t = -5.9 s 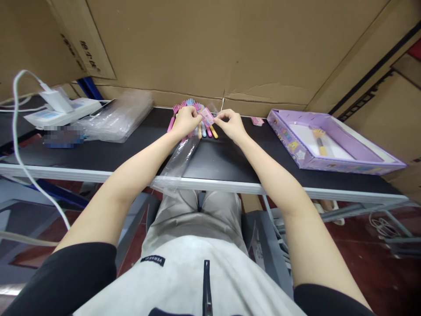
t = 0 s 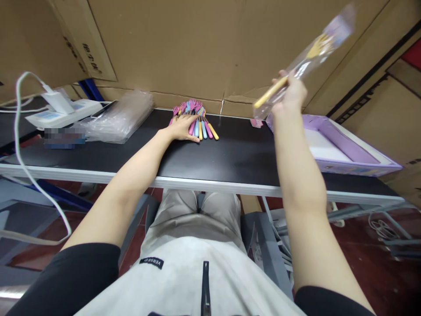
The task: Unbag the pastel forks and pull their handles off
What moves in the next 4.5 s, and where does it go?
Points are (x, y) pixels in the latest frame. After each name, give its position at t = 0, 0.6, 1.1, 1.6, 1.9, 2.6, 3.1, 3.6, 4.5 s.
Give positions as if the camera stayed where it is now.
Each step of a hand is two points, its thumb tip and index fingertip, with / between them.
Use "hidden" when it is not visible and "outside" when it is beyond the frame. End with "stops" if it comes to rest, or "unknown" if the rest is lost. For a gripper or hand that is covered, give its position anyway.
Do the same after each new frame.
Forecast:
clear plastic bag: (304, 63) (237, 119) (235, 118) (252, 109) (256, 105) (242, 117) (227, 139) (209, 159) (184, 157)
small lilac label card: (339, 28) (291, 82) (265, 111) (284, 117) (286, 118) (275, 113) (243, 107) (210, 114) (214, 116)
yellow fork head with metal shaft: (314, 52) (251, 108) (245, 113) (232, 104) (196, 75) (187, 101) stops
yellow fork handle: (270, 93) (220, 124) (213, 121) (193, 99) (170, 83) (182, 117) hidden hidden hidden
left hand: (199, 142)/(200, 116) (209, 129)/(210, 128) (205, 125)/(206, 125) (191, 96)/(189, 95) (172, 81)/(168, 81) (185, 125)/(182, 123) (196, 115)/(192, 120) (220, 117)/(214, 126) (205, 121)/(204, 124)
right hand: (289, 76)/(285, 73) (229, 115)/(232, 113) (248, 101)/(244, 107) (280, 115)/(273, 109) (282, 112)/(275, 106) (272, 109)/(268, 108) (244, 99)/(250, 105) (213, 106)/(215, 112) (219, 113)/(222, 115)

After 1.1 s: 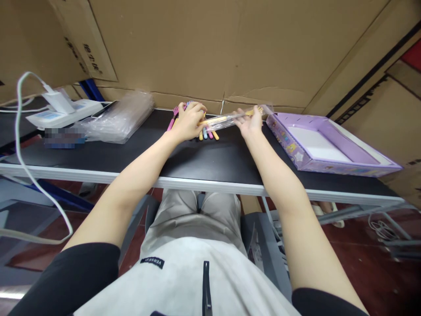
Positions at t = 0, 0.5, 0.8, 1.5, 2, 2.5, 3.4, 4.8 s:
clear plastic bag: (236, 118) (253, 109) (256, 106) (242, 117) (228, 139) (210, 159) (185, 157) (189, 151)
small lilac label card: (265, 111) (284, 117) (286, 118) (275, 113) (243, 107) (211, 114) (215, 116) hidden
yellow fork head with metal shaft: (246, 113) (233, 104) (197, 75) (188, 101) stops
yellow fork handle: (214, 121) (194, 99) (171, 83) (183, 117) hidden hidden hidden hidden
left hand: (205, 124)/(207, 125) (192, 96)/(190, 95) (173, 81)/(169, 81) (185, 125)/(183, 123) (196, 115)/(193, 120) (221, 117)/(215, 126) (206, 120)/(204, 124) (198, 115)/(196, 120)
right hand: (248, 102)/(244, 107) (280, 116)/(273, 110) (283, 112)/(275, 106) (272, 110)/(269, 108) (244, 99)/(251, 105) (213, 106)/(215, 112) (219, 113)/(222, 115) unknown

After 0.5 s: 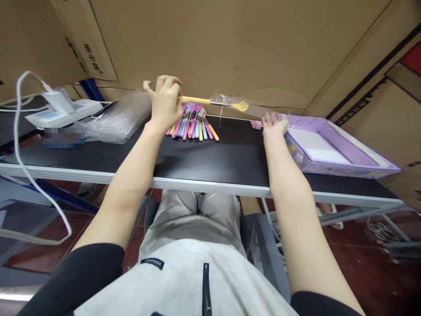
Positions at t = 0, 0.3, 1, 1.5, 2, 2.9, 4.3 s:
clear plastic bag: (253, 110) (257, 107) (242, 118) (228, 140) (210, 159) (185, 157) (189, 152)
small lilac label card: (284, 118) (286, 119) (275, 114) (243, 108) (211, 114) (215, 117) hidden
yellow fork head with metal shaft: (234, 105) (198, 75) (188, 102) stops
yellow fork handle: (195, 100) (171, 83) (183, 117) hidden hidden hidden hidden
left hand: (192, 97)/(190, 96) (174, 82)/(169, 81) (185, 125)/(183, 124) (197, 115)/(193, 120) (221, 118)/(215, 127) (206, 121)/(204, 125) (198, 116)/(196, 120)
right hand: (280, 117)/(273, 111) (283, 114)/(276, 107) (272, 111)/(269, 109) (245, 100)/(251, 106) (213, 106)/(216, 113) (219, 114)/(222, 116) unknown

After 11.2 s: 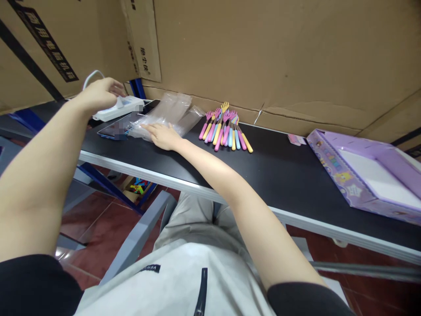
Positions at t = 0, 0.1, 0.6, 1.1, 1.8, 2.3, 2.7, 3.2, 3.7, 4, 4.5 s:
yellow fork head with metal shaft: (224, 109) (224, 109) (224, 109) (224, 109) (272, 114) (278, 112) (276, 114) (275, 117) (275, 119) (281, 120) (298, 119)
yellow fork handle: (217, 133) (217, 133) (217, 133) (227, 132) (242, 131) (246, 130) (249, 130) (254, 132) (257, 131) (257, 137) (267, 138)
stack of clear plastic bags: (166, 118) (168, 117) (178, 125) stops
left hand: (118, 101)/(123, 90) (121, 95)/(129, 82) (210, 99)/(210, 98) (220, 129)/(215, 125) (239, 134)/(238, 130) (244, 134)/(243, 133) (246, 134)/(245, 134) (248, 135)/(248, 134) (248, 139)/(252, 133) (252, 142)/(248, 138) (263, 142)/(256, 141)
right hand: (149, 134)/(138, 129) (146, 123)/(139, 115) (227, 103)/(221, 108) (252, 134)/(246, 138) (245, 118)/(247, 129) (247, 115)/(255, 130) (253, 122)/(257, 129) (255, 122)/(261, 128) (260, 123)/(265, 127) (262, 120)/(265, 126) (283, 114)/(287, 124)

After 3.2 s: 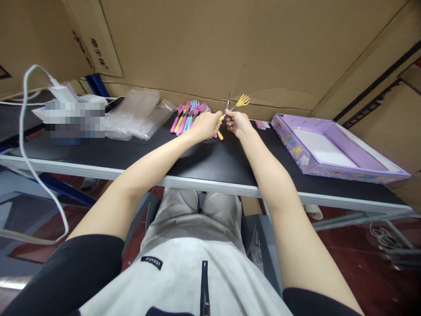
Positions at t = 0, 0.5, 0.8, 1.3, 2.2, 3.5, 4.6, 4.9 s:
yellow fork head with metal shaft: (239, 103) (240, 105) (245, 105) (258, 103) (245, 116) (238, 121) stops
yellow fork handle: (222, 118) (225, 118) (226, 123) (233, 123) (181, 102) hidden (172, 113) (171, 114)
left hand: (218, 123)/(219, 122) (219, 126)/(222, 121) (222, 128)/(219, 126) (231, 127)/(227, 127) (183, 105)/(180, 110) (165, 119)/(162, 116) (169, 121)/(170, 117) (166, 126)/(167, 118)
right hand: (223, 109)/(229, 115) (229, 110)/(232, 114) (229, 107)/(232, 112) (247, 100)/(249, 108) (245, 118)/(241, 117) (239, 130)/(240, 125) (238, 129)/(235, 127) (237, 129)/(235, 127)

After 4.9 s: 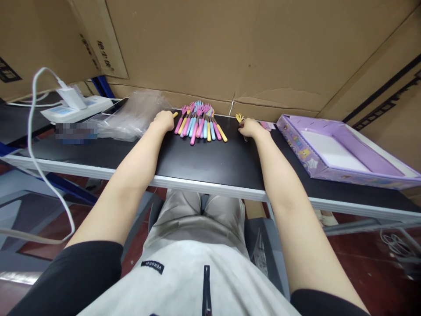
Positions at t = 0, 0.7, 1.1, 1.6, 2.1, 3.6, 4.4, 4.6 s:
pink fork head with metal shaft: hidden hidden hidden (234, 94) (237, 92) (262, 99) (274, 105) (301, 118)
pink fork handle: hidden hidden hidden (212, 118) (211, 115) (229, 121) (230, 124) (209, 110)
left hand: (169, 127)/(171, 119) (186, 119)/(182, 119) (187, 123)/(183, 121) (210, 123)/(209, 122) (212, 118)/(209, 122) (229, 124)/(222, 130) (228, 128)/(219, 135) (210, 114)/(203, 125)
right hand: (241, 131)/(239, 128) (225, 123)/(222, 120) (223, 122)/(219, 121) (211, 98)/(216, 112) (214, 88)/(221, 108) (247, 99)/(250, 105) (267, 89)/(271, 104) (291, 103)/(291, 112)

